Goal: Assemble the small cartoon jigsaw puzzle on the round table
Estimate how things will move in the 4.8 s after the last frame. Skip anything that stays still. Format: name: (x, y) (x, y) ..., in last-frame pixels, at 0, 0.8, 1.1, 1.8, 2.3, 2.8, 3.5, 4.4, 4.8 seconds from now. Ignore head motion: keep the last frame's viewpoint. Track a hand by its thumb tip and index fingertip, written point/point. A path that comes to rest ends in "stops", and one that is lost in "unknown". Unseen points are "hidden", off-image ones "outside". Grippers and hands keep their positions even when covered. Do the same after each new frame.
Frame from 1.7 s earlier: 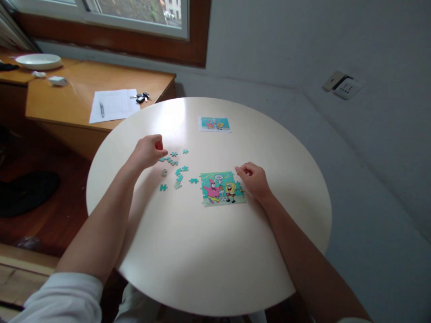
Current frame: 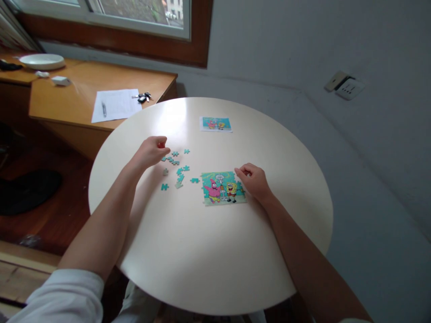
left hand: (167, 152)/(160, 150) (170, 151)/(164, 150) (171, 151)/(166, 150) (174, 154)/(170, 153) (176, 160)/(178, 162) (184, 165)/(186, 167) (186, 170)/(184, 169) stops

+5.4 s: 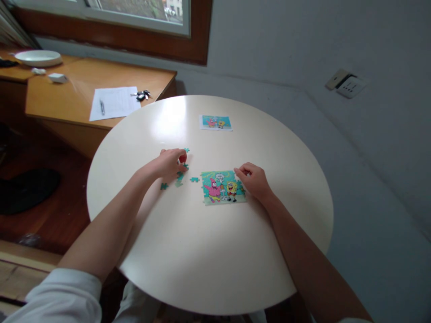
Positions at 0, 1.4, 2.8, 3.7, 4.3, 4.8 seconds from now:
left hand: (185, 169)/(183, 165) (184, 168)/(190, 165) (178, 164)/(186, 164) (178, 163)/(185, 165) (185, 163)/(189, 161) (188, 162)/(193, 160)

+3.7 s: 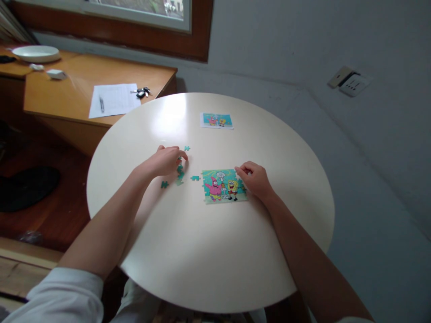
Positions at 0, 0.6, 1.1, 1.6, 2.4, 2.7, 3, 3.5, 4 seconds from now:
teal jigsaw piece: (181, 161) (183, 157) (187, 157) (191, 158) (192, 157) (193, 159) (194, 161) (193, 159) (188, 157)
left hand: (179, 161)/(186, 163) (186, 161)/(190, 159) (189, 161)/(194, 158) (194, 161)/(199, 158) (195, 164)/(201, 158) (194, 164)/(202, 157) (195, 167)/(203, 159) (194, 162)/(201, 156) (191, 157)/(191, 154)

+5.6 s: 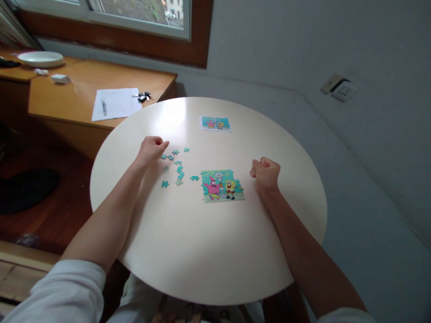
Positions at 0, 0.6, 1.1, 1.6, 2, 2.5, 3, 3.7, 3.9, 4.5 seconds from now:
teal jigsaw piece: hidden hidden hidden hidden hidden hidden hidden hidden (158, 143) (163, 150)
left hand: (168, 143)/(162, 150) (161, 144)/(157, 144) (160, 145)/(158, 142) (160, 145)/(158, 142) (161, 146)/(160, 142) (162, 148)/(160, 143) (163, 147)/(162, 143) (159, 144)/(158, 137) (158, 140)/(157, 134) (162, 147)/(162, 139)
right hand: (251, 161)/(267, 170) (256, 163)/(268, 170) (251, 164)/(257, 165) (247, 163)/(252, 154) (243, 163)/(248, 155) (244, 157)/(248, 150) unknown

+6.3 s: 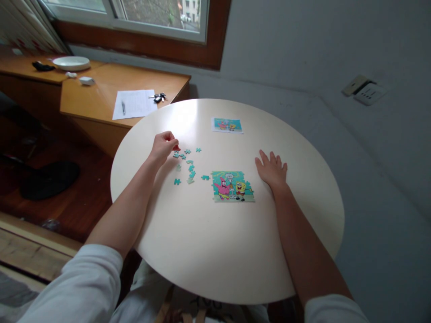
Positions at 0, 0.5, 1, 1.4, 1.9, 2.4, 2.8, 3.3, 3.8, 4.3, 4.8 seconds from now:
left hand: (178, 144)/(172, 143) (180, 146)/(174, 147) (185, 147)/(179, 145) (183, 145)/(178, 142) (181, 145)/(178, 142) (183, 146)/(180, 143) (182, 144)/(181, 141) (182, 144)/(181, 142) (182, 146)/(180, 142) (187, 147)/(182, 143) (197, 158)/(196, 157)

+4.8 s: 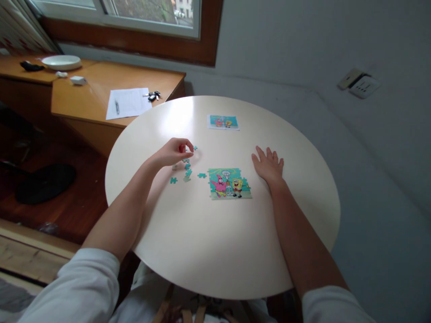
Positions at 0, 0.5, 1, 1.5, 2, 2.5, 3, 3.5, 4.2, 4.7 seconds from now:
teal jigsaw piece: (202, 175) (202, 175) (202, 176) (204, 174) (207, 175) (210, 172) (217, 166) (217, 166) (218, 167) (240, 171)
left hand: (193, 156)/(191, 155) (200, 177)/(199, 175) (197, 178)/(198, 176) (201, 174)/(206, 176) (202, 176)/(207, 177) (207, 173)/(208, 173) (215, 169)/(210, 163) (216, 170)/(210, 163) (218, 166)/(211, 163) (217, 171)/(212, 168)

